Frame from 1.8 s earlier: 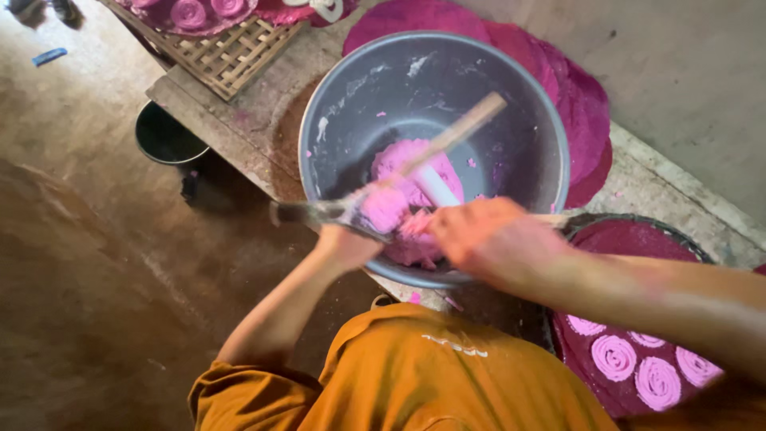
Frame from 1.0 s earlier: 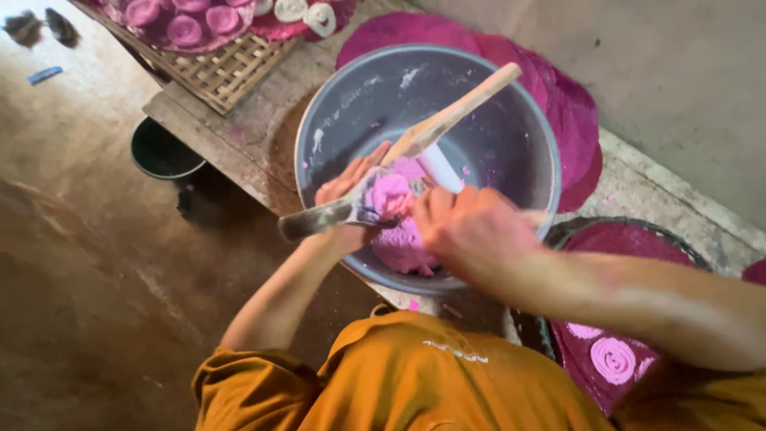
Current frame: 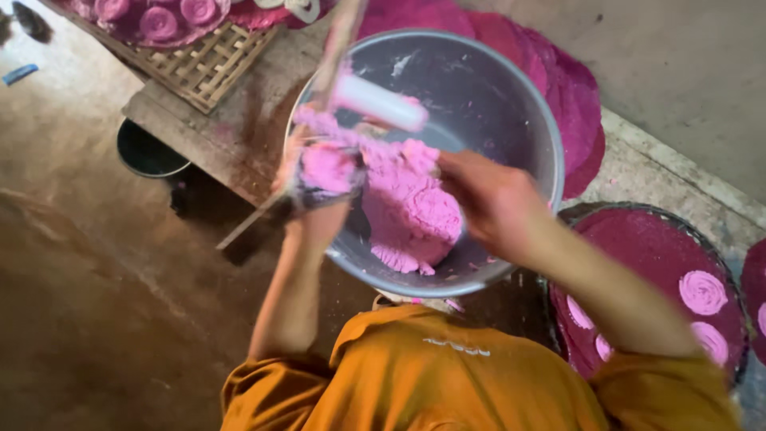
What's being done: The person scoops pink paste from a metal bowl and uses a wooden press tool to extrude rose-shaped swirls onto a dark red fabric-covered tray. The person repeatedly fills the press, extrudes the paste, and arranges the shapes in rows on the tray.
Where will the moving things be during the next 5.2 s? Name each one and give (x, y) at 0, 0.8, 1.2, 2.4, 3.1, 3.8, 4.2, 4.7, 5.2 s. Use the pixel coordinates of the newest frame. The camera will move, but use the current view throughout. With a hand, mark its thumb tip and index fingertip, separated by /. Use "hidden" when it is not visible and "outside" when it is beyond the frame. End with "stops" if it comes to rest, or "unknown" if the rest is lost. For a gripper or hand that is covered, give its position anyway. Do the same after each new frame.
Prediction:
wooden dough press with copper nozzle: (326, 162) (306, 123) (542, 221) outside (677, 320) (622, 290) (629, 286) (632, 285) (636, 279)
dough-covered fork: (437, 168) (426, 233) (391, 241) stops
round tray covered with dark red fabric: (646, 299) (646, 299) (646, 299) (640, 314) (602, 294) stops
left hand: (352, 168)/(326, 133) (333, 133)/(317, 112) (475, 265)/(489, 242) (629, 259)/(627, 214) (587, 258)/(560, 215) (571, 202)/(588, 214) (566, 189)/(592, 206) (564, 188)/(593, 204) (570, 180)/(598, 198)
right hand: (448, 191)/(438, 168) (438, 247)/(429, 234) (645, 217)/(601, 134) outside/(734, 373) (747, 389)/(662, 361) (662, 330)/(630, 361) (677, 329)/(641, 357) (684, 328)/(648, 359) (685, 323)/(652, 358)

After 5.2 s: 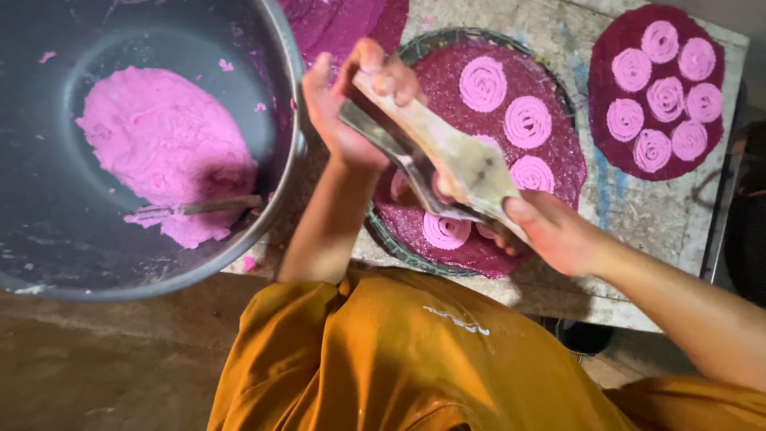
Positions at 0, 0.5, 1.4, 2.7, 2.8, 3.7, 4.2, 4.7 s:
wooden dough press with copper nozzle: (450, 170) (446, 154) (556, 183) (586, 198) (585, 196) (581, 192) (526, 153) (473, 118)
left hand: (320, 62)/(366, 78) (312, 33)/(363, 49) (468, 210)/(470, 201) (443, 145)/(446, 133) (443, 144)/(448, 137) (402, 132)/(411, 129) (403, 136)/(383, 63) (384, 17)/(411, 47)
right hand: (515, 199)/(499, 236) (503, 183)/(491, 214) (631, 233)/(571, 229) (614, 256)/(545, 230) (612, 255)/(539, 231) (611, 250)/(543, 225) (580, 193)/(523, 210) (520, 144)/(513, 158)

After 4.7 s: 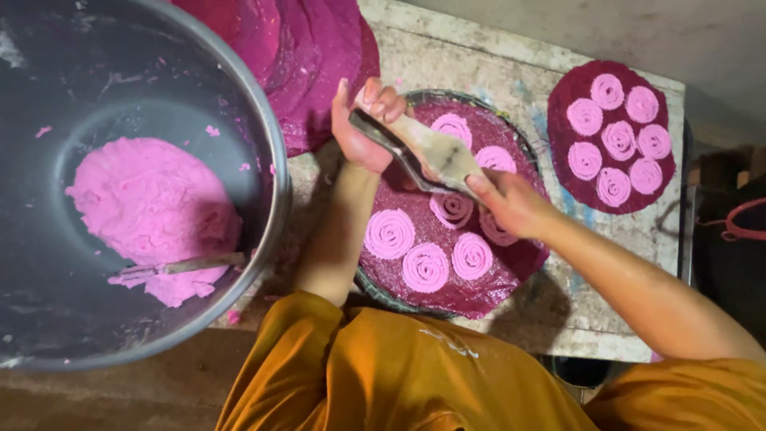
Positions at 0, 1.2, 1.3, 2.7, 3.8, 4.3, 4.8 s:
wooden dough press with copper nozzle: (431, 158) (450, 133) (433, 139) (508, 140) (570, 191) (577, 200) (593, 203)
left hand: (342, 80)/(366, 103) (348, 48)/(379, 71) (334, 54)/(364, 78) (449, 175)/(457, 149) (440, 149)/(443, 142) (433, 151)/(440, 143) (196, 194)/(196, 173)
right hand: (476, 178)/(475, 190) (495, 153)/(489, 162) (480, 162)/(480, 181) (551, 174)/(543, 201) (590, 245)/(542, 246) (597, 257)/(549, 250) (602, 259)/(560, 250)

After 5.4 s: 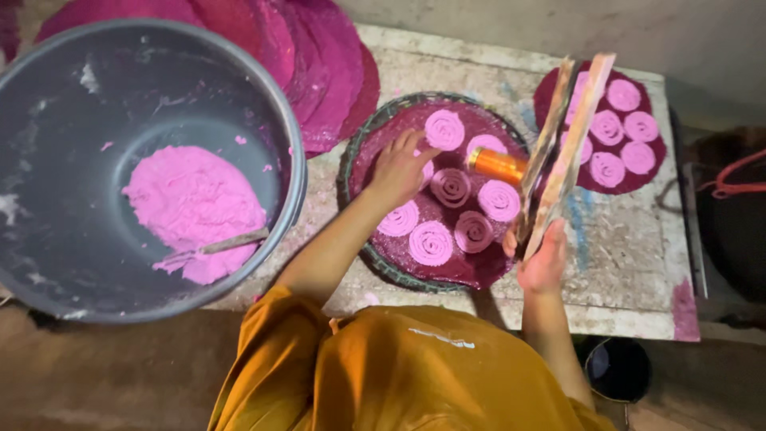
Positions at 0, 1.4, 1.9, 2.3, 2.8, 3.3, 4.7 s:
wooden dough press with copper nozzle: (551, 168) (77, 339) outside outside outside (31, 279) (26, 266)
dough-covered fork: (218, 248) (218, 248) (218, 248) (202, 200) (232, 240) (207, 189) (170, 217)
left hand: (419, 172)/(437, 150) (174, 328)/(187, 309) (54, 291)/(47, 282) (20, 281)/outside outside (56, 286)/outside (57, 270)/(0, 222)
right hand: (565, 222)/(527, 213) (217, 339)/(213, 304) (186, 268)/(175, 231) (168, 228)/(173, 227) (208, 260)/(193, 260) (122, 218)/(116, 204) (22, 293)/outside

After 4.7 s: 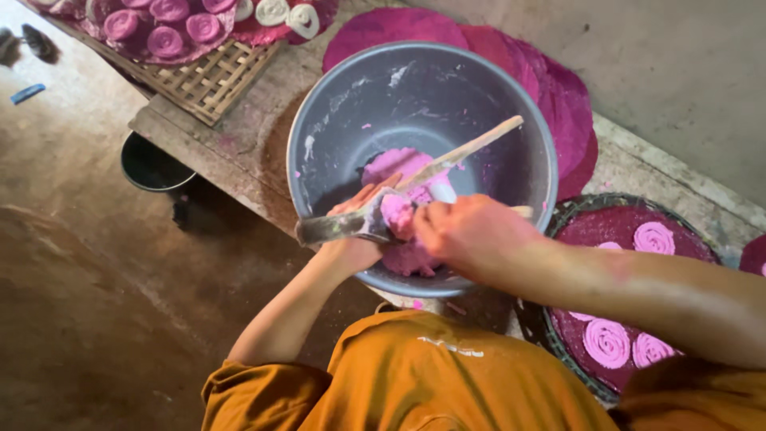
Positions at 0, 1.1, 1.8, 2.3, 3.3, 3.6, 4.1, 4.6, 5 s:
wooden dough press with copper nozzle: (389, 206) (332, 146) (343, 130) (600, 303) (731, 304) (677, 292) (627, 281) (607, 263) (620, 262)
dough-covered fork: (461, 215) (415, 225) (417, 214) (393, 232) stops
round tray covered with dark red fabric: (625, 297) (625, 297) (625, 297) (625, 297) (583, 289) (608, 283) stops
left hand: (403, 219)/(399, 169) (349, 162)/(331, 141) (355, 182)/(353, 164) (557, 320)/(559, 288) (515, 231)/(514, 208) (528, 267)/(513, 232) (582, 203)/(606, 194) (551, 182)/(570, 188) (560, 179)/(580, 187)
right hand: (440, 233)/(430, 212) (417, 234)/(411, 211) (431, 232)/(419, 202) (683, 334)/(706, 268) outside/(675, 327) (754, 350)/(649, 316) (673, 320)/(625, 339) (642, 304)/(619, 323) (659, 302)/(636, 330)

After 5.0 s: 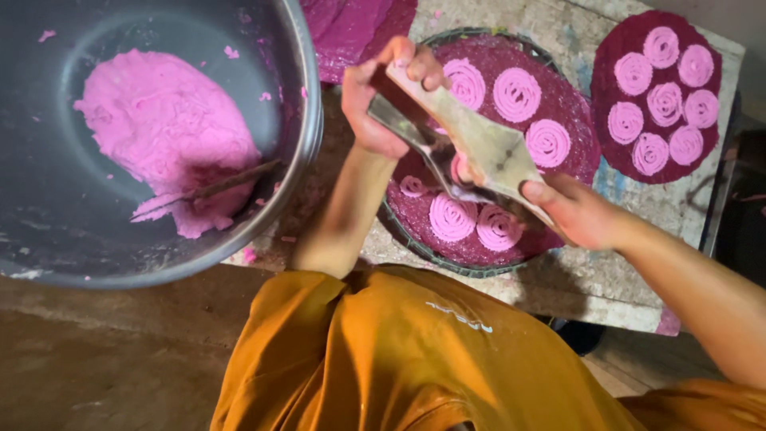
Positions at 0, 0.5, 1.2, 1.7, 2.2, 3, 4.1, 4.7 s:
wooden dough press with copper nozzle: (476, 153) (485, 151) (473, 139) (500, 132) (461, 121) (545, 115) (615, 227) (584, 182)
left hand: (366, 61)/(396, 67) (378, 54)/(408, 56) (369, 24)/(401, 32) (355, 41)/(441, 5) outside/(380, 17) (382, 168)/(380, 157) (444, 205)/(445, 202) (406, 220)/(425, 191)
right hand: (528, 184)/(513, 210) (532, 179)/(519, 215) (519, 169)/(503, 188) (559, 170)/(525, 190) (506, 155)/(490, 171) (596, 174)/(528, 148) (626, 294)/(563, 240) (605, 247)/(556, 198)

